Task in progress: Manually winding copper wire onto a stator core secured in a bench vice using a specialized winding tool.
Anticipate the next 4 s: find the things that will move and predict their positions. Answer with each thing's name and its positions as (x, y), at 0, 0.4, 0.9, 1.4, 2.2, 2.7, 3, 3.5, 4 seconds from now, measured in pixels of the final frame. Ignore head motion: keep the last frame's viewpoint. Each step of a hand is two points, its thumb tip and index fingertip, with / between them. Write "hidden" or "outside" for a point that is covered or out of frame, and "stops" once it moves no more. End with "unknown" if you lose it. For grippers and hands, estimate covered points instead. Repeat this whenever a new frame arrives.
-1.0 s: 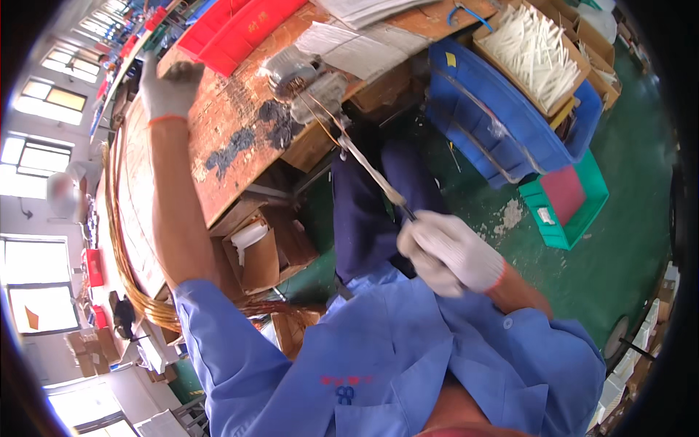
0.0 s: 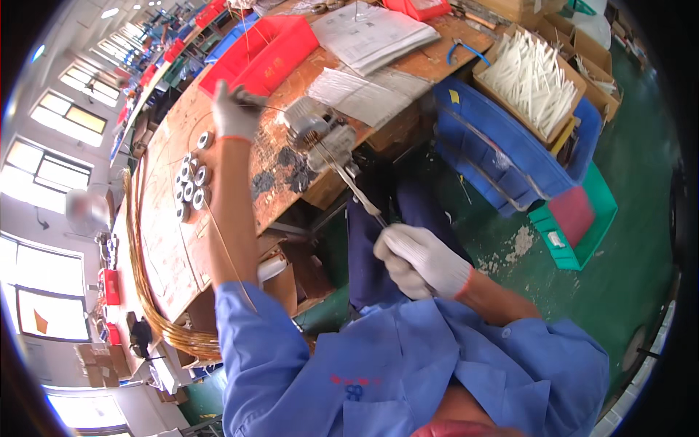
metal winding hook tool with taped shaft: (376, 214) (447, 392) (339, 158) (471, 352) (372, 212) (419, 242) (321, 162) (462, 277) (452, 249)
strand of copper wire: (278, 110) (300, 349) (263, 70) (386, 262) (306, 128) (286, 100) (262, 64) (402, 192) (308, 105)
left hand: (222, 79)/(245, 85) (302, 76)/(290, 68) (270, 67)/(285, 72) (344, 107)/(330, 81) (277, 98)/(280, 95) (299, 38)/(308, 58) (258, 74)/(282, 80) (379, 181)/(377, 154) (321, 30)/(326, 51)
right hand: (391, 233)/(390, 254) (471, 375)/(467, 383) (347, 163)/(345, 186) (487, 351)/(484, 364) (386, 230)/(395, 251) (443, 257)/(445, 287) (331, 166)/(324, 190) (484, 290)/(483, 317) (461, 262)/(453, 282)

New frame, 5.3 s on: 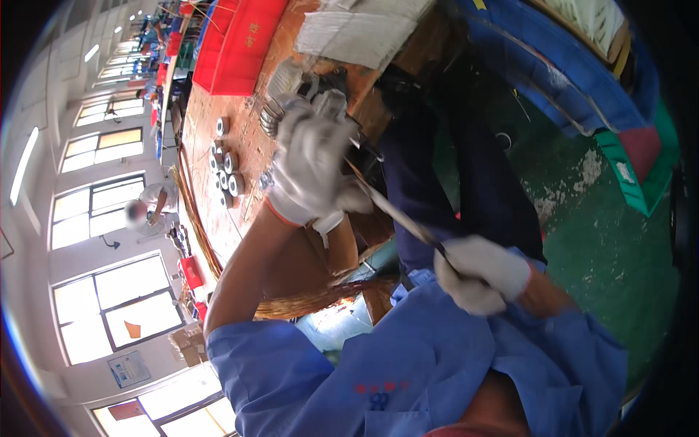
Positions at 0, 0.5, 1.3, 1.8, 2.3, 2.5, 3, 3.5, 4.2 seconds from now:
metal winding hook tool with taped shaft: (424, 235) (504, 253) (307, 146) (496, 262) (305, 143) (379, 212) (469, 248) (495, 202) (369, 131)
strand of copper wire: (355, 169) (450, 192) (228, 40) (326, 128) (237, 44) (252, 111) (323, 145) (320, 58) (428, 33)
left hand: (374, 175)/(367, 132) (385, 162)/(377, 149) (243, 41)/(258, 54) (390, 174)/(393, 145) (242, 54)/(261, 63) (217, 64)/(234, 64) (395, 201)/(391, 188) outside (326, 109)/(292, 66)
right hand: (452, 244)/(463, 279) (525, 276)/(523, 306) (323, 165)/(317, 192) (519, 266)/(514, 298) (325, 162)/(323, 191) (402, 225)/(403, 263) (487, 264)/(488, 290) (504, 219)/(500, 234) (363, 154)/(375, 152)

